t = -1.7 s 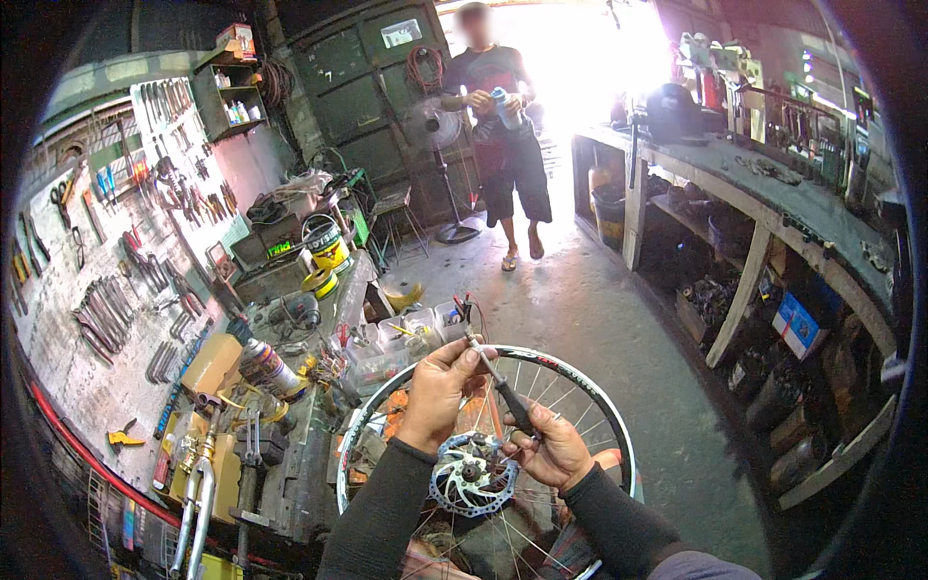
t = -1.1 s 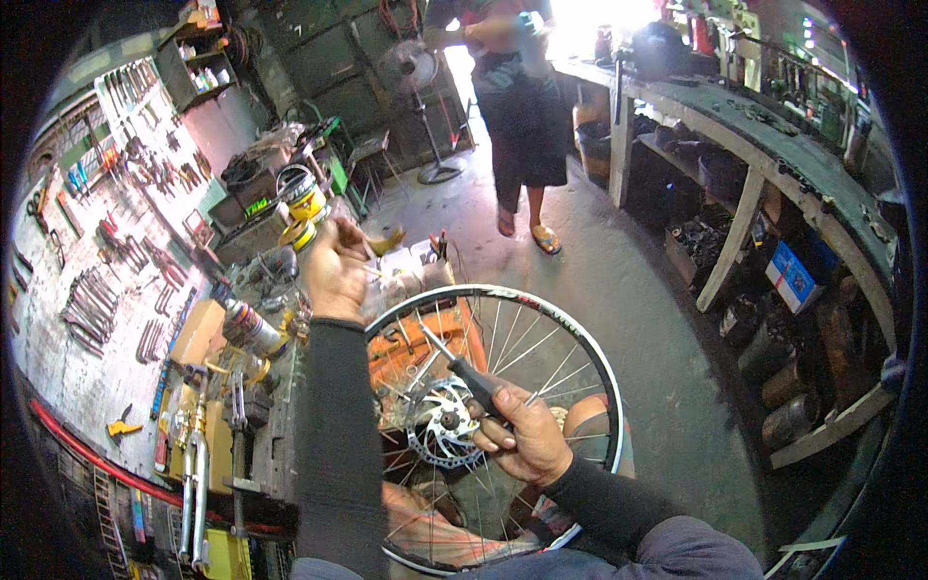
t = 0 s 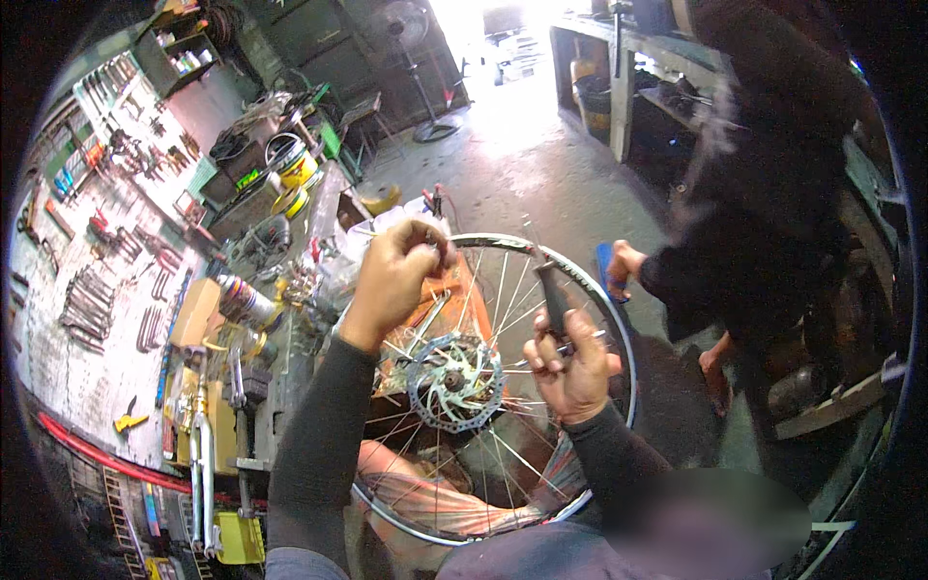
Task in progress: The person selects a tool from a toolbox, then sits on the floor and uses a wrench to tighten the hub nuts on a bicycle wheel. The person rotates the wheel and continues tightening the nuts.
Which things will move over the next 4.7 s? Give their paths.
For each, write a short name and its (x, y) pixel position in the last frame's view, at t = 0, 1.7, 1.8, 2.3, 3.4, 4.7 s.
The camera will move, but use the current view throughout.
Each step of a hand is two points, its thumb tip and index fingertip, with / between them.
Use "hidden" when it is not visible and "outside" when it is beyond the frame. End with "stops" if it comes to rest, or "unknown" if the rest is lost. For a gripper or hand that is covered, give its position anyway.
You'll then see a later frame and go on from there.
bicycle wheel with disc brake rotor: (467, 383) (454, 393) (456, 391) (449, 390) (446, 391) (459, 382)
black-handled socket driver: (551, 293) (590, 311) (592, 309) (590, 304) (593, 307) (566, 309)
left hand: (426, 255)/(438, 248) (378, 401)/(376, 397) (379, 400)/(378, 396) (376, 400)/(376, 396) (377, 399)/(375, 395) (511, 224)/(532, 200)
right hand: (575, 314)/(556, 283) (583, 330)/(578, 301) (584, 328)/(581, 299) (584, 322)/(580, 295) (588, 317)/(586, 293) (562, 336)/(562, 306)

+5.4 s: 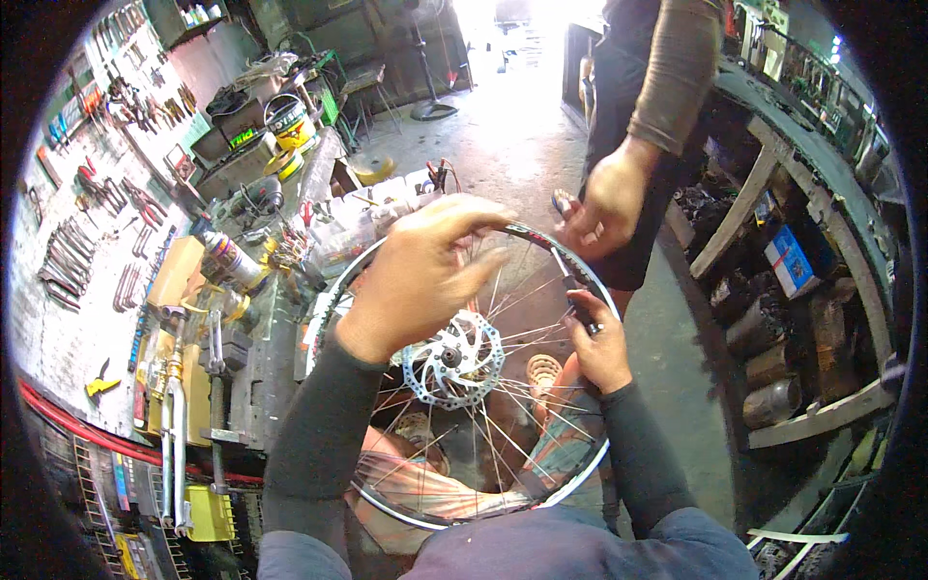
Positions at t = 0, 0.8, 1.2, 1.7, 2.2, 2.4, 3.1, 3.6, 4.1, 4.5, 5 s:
black-handled socket driver: (576, 299) (588, 299) (582, 297) (582, 297) (578, 292) (582, 300) (580, 294) (583, 286) (586, 283) (591, 281) (616, 279)
left hand: (494, 255)/(499, 226) (410, 366)/(410, 346) (408, 353)/(406, 334) (418, 328)/(416, 311) (424, 325)/(422, 308) (402, 350)/(400, 333) (414, 394)/(400, 367) (365, 346)/(355, 331) (368, 351)/(364, 339) stops
right hand: (567, 323)/(570, 295) (581, 319)/(580, 292) (576, 318)/(576, 290) (576, 321)/(576, 293) (576, 321)/(576, 293) (576, 320)/(575, 292) (576, 319)/(577, 291) (580, 315)/(580, 289) (581, 310)/(581, 287) (588, 306)/(590, 281) (628, 296)/(624, 273)

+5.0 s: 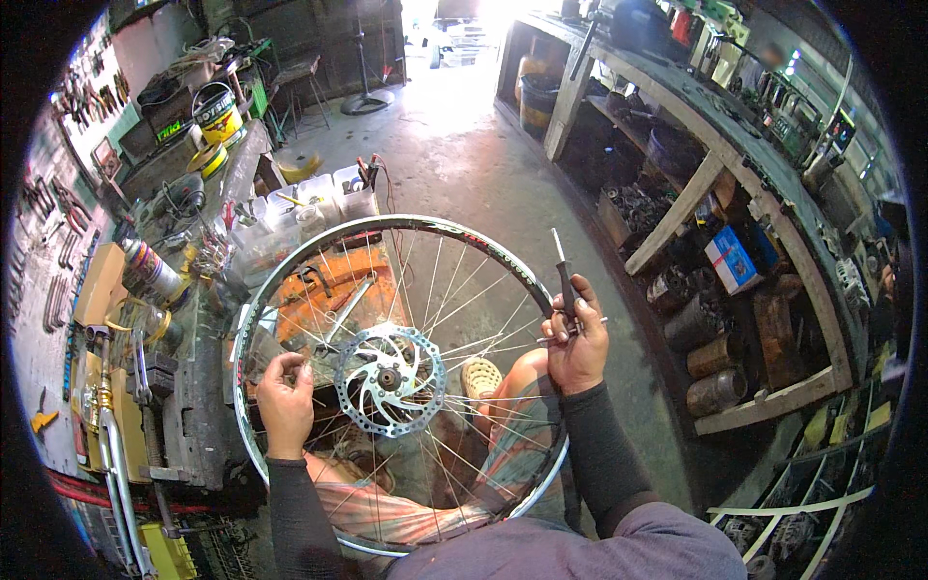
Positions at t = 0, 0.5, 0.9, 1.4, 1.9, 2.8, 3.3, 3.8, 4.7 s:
left hand: (305, 367)/(301, 360) (307, 368)/(303, 360) (309, 369)/(305, 361) (309, 367)/(306, 361) (304, 366)/(302, 357) (315, 377)/(309, 357) (319, 376)/(309, 365) (319, 380)/(311, 371) (288, 362)/(285, 352)

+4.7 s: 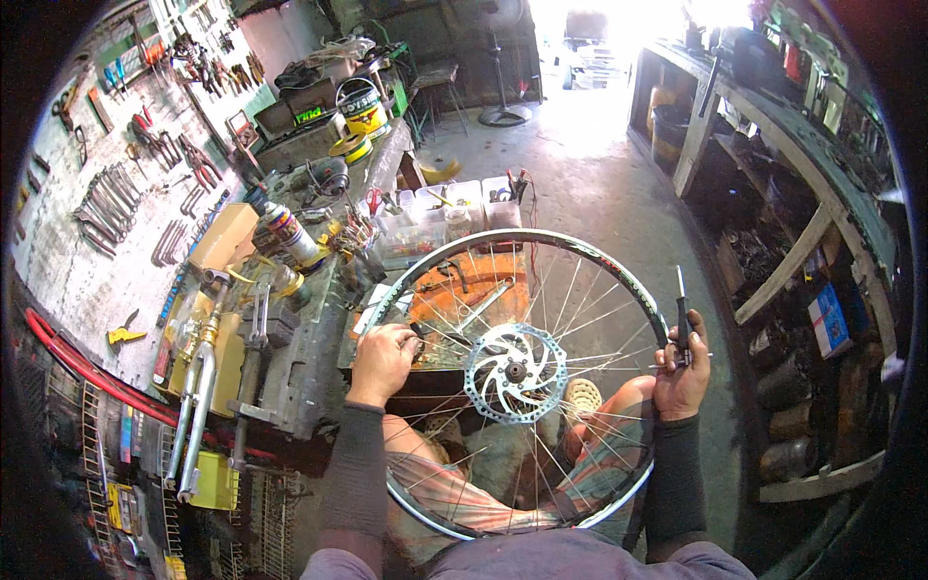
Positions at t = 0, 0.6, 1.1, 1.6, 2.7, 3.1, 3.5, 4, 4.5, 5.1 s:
black-handled socket driver: (683, 319) (680, 319) (679, 319) (679, 320) (685, 318) (681, 319) (681, 320) (676, 319) (680, 320) (660, 315)
left hand: (414, 342)/(412, 333) (394, 337)/(393, 336) (392, 336)/(391, 337) (369, 322)/(361, 300) (366, 359)/(359, 345) (364, 356)/(361, 342) (386, 362)/(360, 335) (529, 421)/(524, 341) (532, 414)/(526, 342) (525, 406)/(504, 355)
right hand: (695, 334)/(692, 312) (692, 333)/(689, 310) (692, 333)/(688, 310) (691, 336)/(686, 311) (699, 335)/(691, 310) (696, 335)/(690, 312) (691, 335)/(686, 311) (688, 337)/(683, 312) (691, 337)/(686, 313) (672, 334)/(666, 309)

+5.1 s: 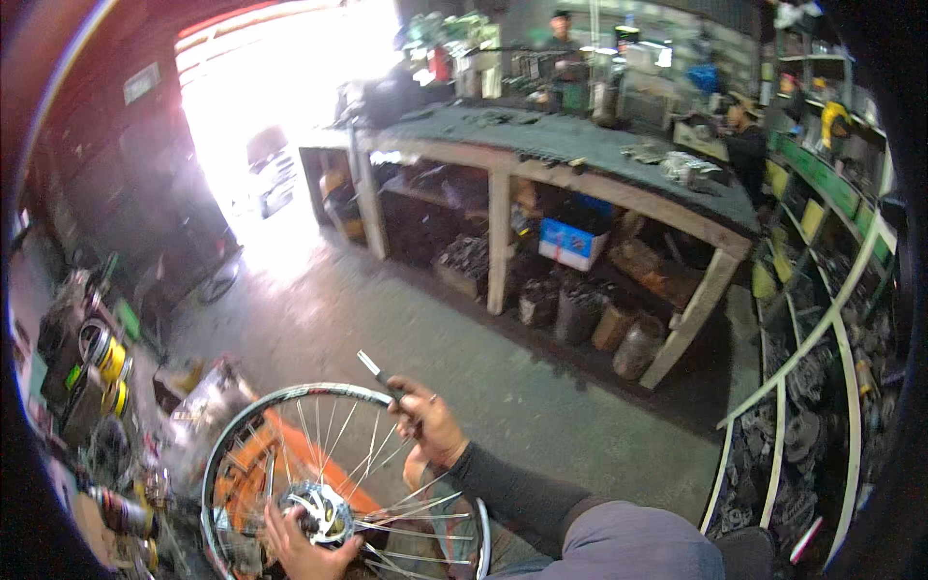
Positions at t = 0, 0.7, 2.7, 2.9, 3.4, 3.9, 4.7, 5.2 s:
black-handled socket driver: (393, 391) hidden outside outside outside (378, 553) (398, 555) (400, 543)
left hand: (354, 531)/(303, 509) (270, 527)/(298, 517) (375, 570)/(358, 564) (372, 575)/(355, 570) outside/(307, 577) outside outside/(365, 579) outside/(362, 578)
right hand: (412, 399)/(396, 382) (462, 384)/(401, 350) (353, 573)/(340, 558) (360, 579)/(343, 562) outside (403, 543)/(394, 529) (420, 542)/(397, 534) (425, 541)/(408, 521)

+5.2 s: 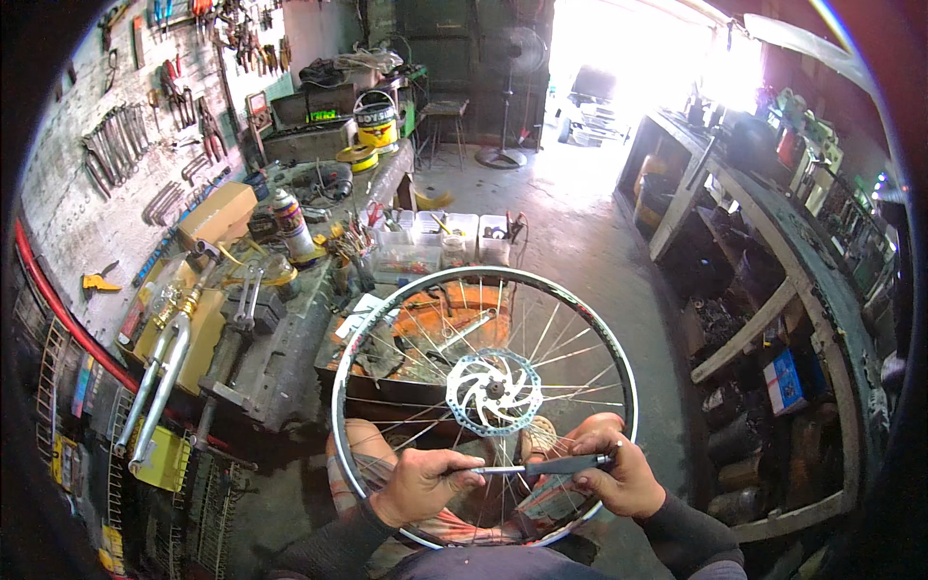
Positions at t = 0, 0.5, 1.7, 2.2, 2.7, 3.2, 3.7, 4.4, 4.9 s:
black-handled socket driver: (551, 465) (549, 470) (536, 476) (532, 388) (527, 384) (506, 384) (514, 379) (502, 383) (498, 380)
left hand: (473, 476)/(477, 463) (471, 453)/(490, 459) (476, 457)/(478, 450) (495, 407)/(497, 390) (491, 408)/(494, 400) (472, 407)/(486, 388) (491, 412)/(490, 399) (483, 408)/(483, 384) (503, 422)/(486, 382)
right hand: (573, 480)/(579, 455) (565, 486)/(575, 465) (549, 488)/(563, 471) (542, 399)/(561, 377) (532, 389)/(546, 368) (515, 387)/(526, 361) (523, 381)/(536, 359) (511, 382)/(528, 361) (513, 381)/(521, 355)

